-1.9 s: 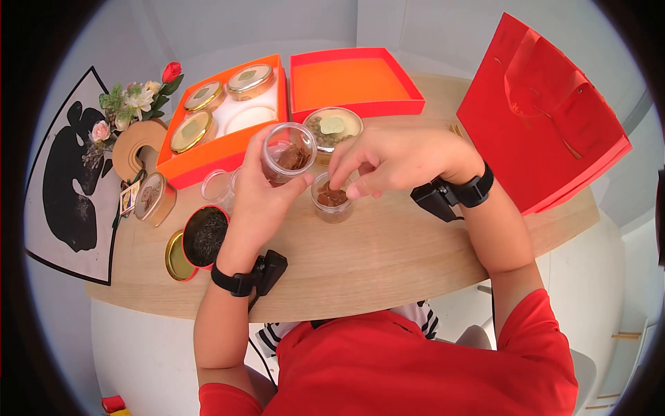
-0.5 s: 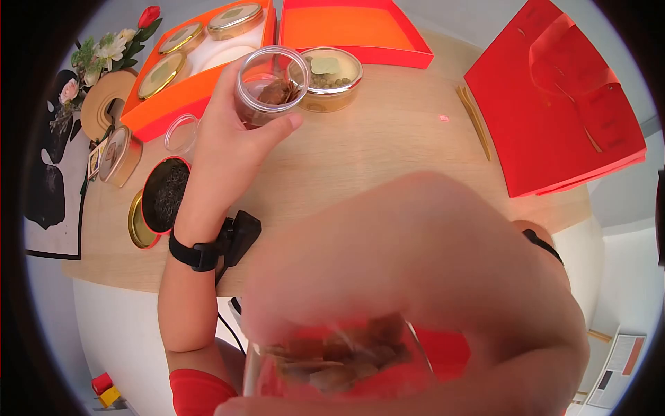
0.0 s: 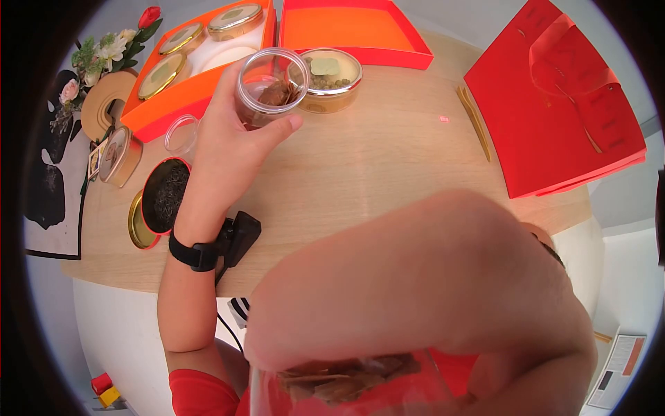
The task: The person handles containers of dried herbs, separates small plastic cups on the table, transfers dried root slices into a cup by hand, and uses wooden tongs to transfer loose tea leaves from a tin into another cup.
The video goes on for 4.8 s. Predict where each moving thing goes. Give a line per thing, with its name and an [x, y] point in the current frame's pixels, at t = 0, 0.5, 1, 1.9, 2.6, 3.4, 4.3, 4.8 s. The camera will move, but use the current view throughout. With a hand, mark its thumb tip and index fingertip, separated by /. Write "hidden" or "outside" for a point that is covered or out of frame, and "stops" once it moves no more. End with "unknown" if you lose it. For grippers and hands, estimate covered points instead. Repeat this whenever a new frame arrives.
larger clear plastic jar of dried root slices: [269, 89] [268, 88] [262, 85] [267, 88] [374, 252] [354, 256] [310, 210] [286, 128]
small clear plastic cup of dried root slices: [348, 387] [356, 401] [347, 407] [349, 225] [351, 148] [338, 169] stops
right hand: [406, 344]/[343, 329] [399, 345]/[334, 325] [460, 346]/[436, 327] [375, 257]/[325, 187] [351, 196]/[334, 139] [350, 200]/[334, 138] [371, 177]/[357, 111] [351, 193]/[319, 158]

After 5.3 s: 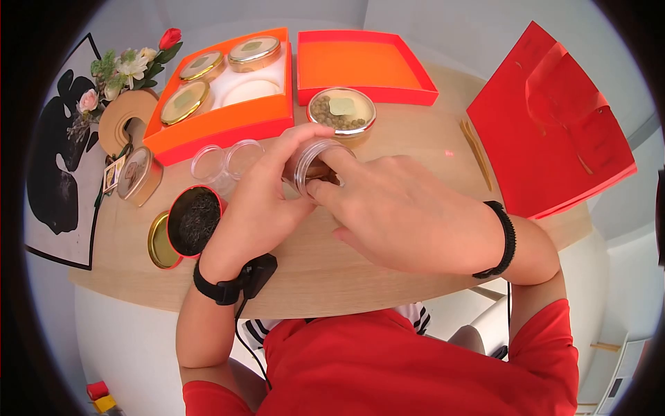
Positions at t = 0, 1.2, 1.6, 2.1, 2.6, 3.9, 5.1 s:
larger clear plastic jar of dried root slices: [312, 170] [308, 161] [310, 160] [305, 156] [306, 155] [306, 168] [314, 176]
left hand: [312, 194]/[330, 131] [327, 194]/[318, 125] [323, 196]/[313, 132] [320, 187]/[309, 125] [318, 189]/[309, 127] [317, 199]/[325, 133] [325, 210]/[333, 138]
right hand: [352, 224]/[327, 185] [340, 188]/[314, 169] [367, 172]/[336, 163] [383, 213]/[358, 203] [375, 169]/[351, 159] [348, 212]/[342, 197] [353, 210]/[345, 202]

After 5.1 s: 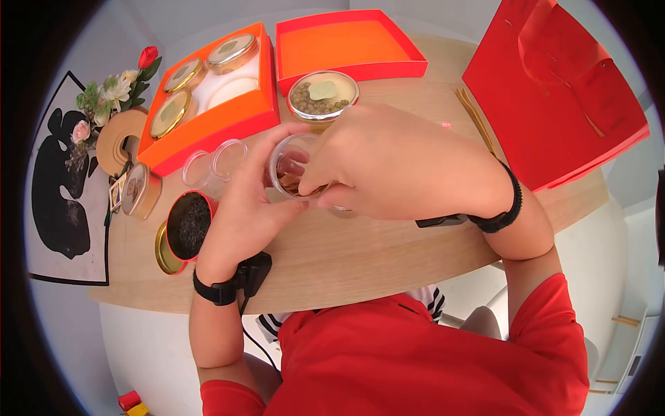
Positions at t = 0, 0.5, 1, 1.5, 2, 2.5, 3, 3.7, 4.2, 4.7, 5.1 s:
pinch of dried root slices: hidden hidden [305, 161] [304, 160] [353, 171] [351, 184] hidden hidden hidden hidden hidden
left hand: [309, 201]/[306, 126] [313, 206]/[306, 128] [317, 197]/[302, 128] [315, 198]/[298, 130] [315, 197]/[295, 128] [311, 197]/[294, 130] [309, 190]/[289, 125] [309, 189]/[290, 115] [297, 181]/[293, 115] [299, 188]/[300, 120] [308, 194]/[299, 120]
right hand: [332, 198]/[324, 191] [331, 176]/[316, 176] [322, 155]/[303, 152] [317, 157]/[302, 151] [360, 166]/[344, 164] [359, 167]/[350, 161] [362, 167]/[345, 161] [344, 166]/[330, 162] [328, 209]/[297, 179] [325, 204]/[303, 183] [322, 194]/[321, 185]

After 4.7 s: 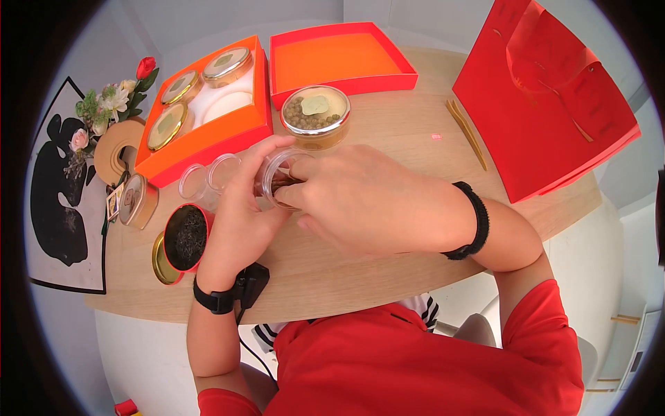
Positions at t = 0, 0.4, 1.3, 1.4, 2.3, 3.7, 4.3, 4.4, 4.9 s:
dried root slice: hidden hidden hidden hidden hidden [281, 182] [321, 179] [324, 179] [328, 182]
right hand: [317, 218]/[296, 197] [314, 208]/[313, 199] [329, 162]/[305, 171] [347, 163]/[320, 172] [363, 185]/[342, 191] [321, 204]/[312, 194] [364, 184]/[350, 182] [364, 183]/[353, 182] [361, 182]/[363, 182]

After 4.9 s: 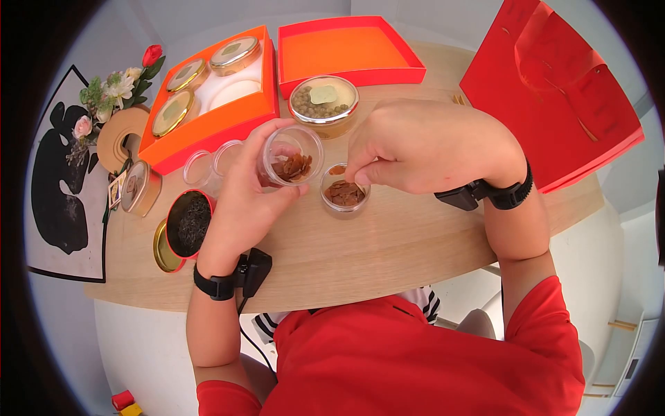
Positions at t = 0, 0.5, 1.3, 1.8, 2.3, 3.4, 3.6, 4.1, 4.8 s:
dried root slice: hidden hidden hidden hidden hidden hidden hidden [310, 186] [327, 172]
left hand: [303, 190]/[291, 123] [303, 190]/[291, 124] [304, 187]/[293, 120] [305, 187]/[297, 119] [300, 184]/[299, 120] [306, 191]/[303, 125] [308, 195]/[307, 129] [310, 205]/[305, 132] [308, 194]/[298, 128]
right hand: [370, 170]/[371, 171] [371, 171]/[384, 167] [367, 175]/[367, 174] [337, 181]/[331, 178] [325, 200]/[295, 180] [329, 199]/[322, 189] [336, 199]/[328, 191] [336, 180]/[327, 181] [341, 158]/[329, 159]

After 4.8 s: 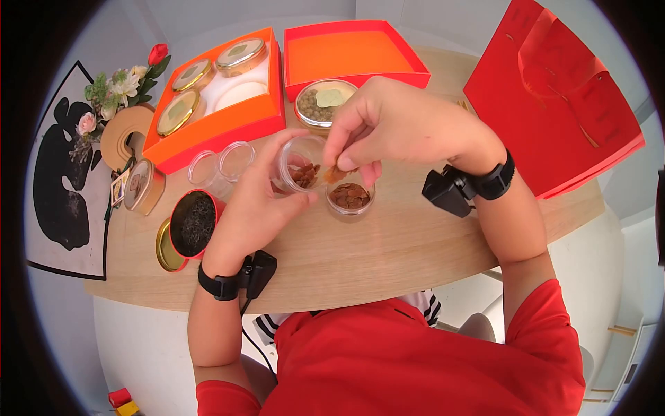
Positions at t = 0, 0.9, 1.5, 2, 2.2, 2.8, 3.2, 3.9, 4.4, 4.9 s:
left hand: [314, 197]/[304, 131] [312, 189]/[298, 126] [308, 196]/[302, 127] [305, 187]/[295, 123] [304, 185]/[294, 120] [304, 184]/[294, 121] [313, 193]/[304, 122] [307, 194]/[313, 131] [315, 197]/[312, 128] [313, 196]/[308, 129]
right hand: [347, 162]/[335, 162] [360, 162]/[351, 162] [359, 158]/[346, 151] [368, 196]/[365, 197] [369, 192]/[361, 197] [362, 176]/[354, 183] [382, 167]/[346, 179] [347, 209]/[309, 187] [332, 203]/[312, 191] [336, 178]/[325, 180]

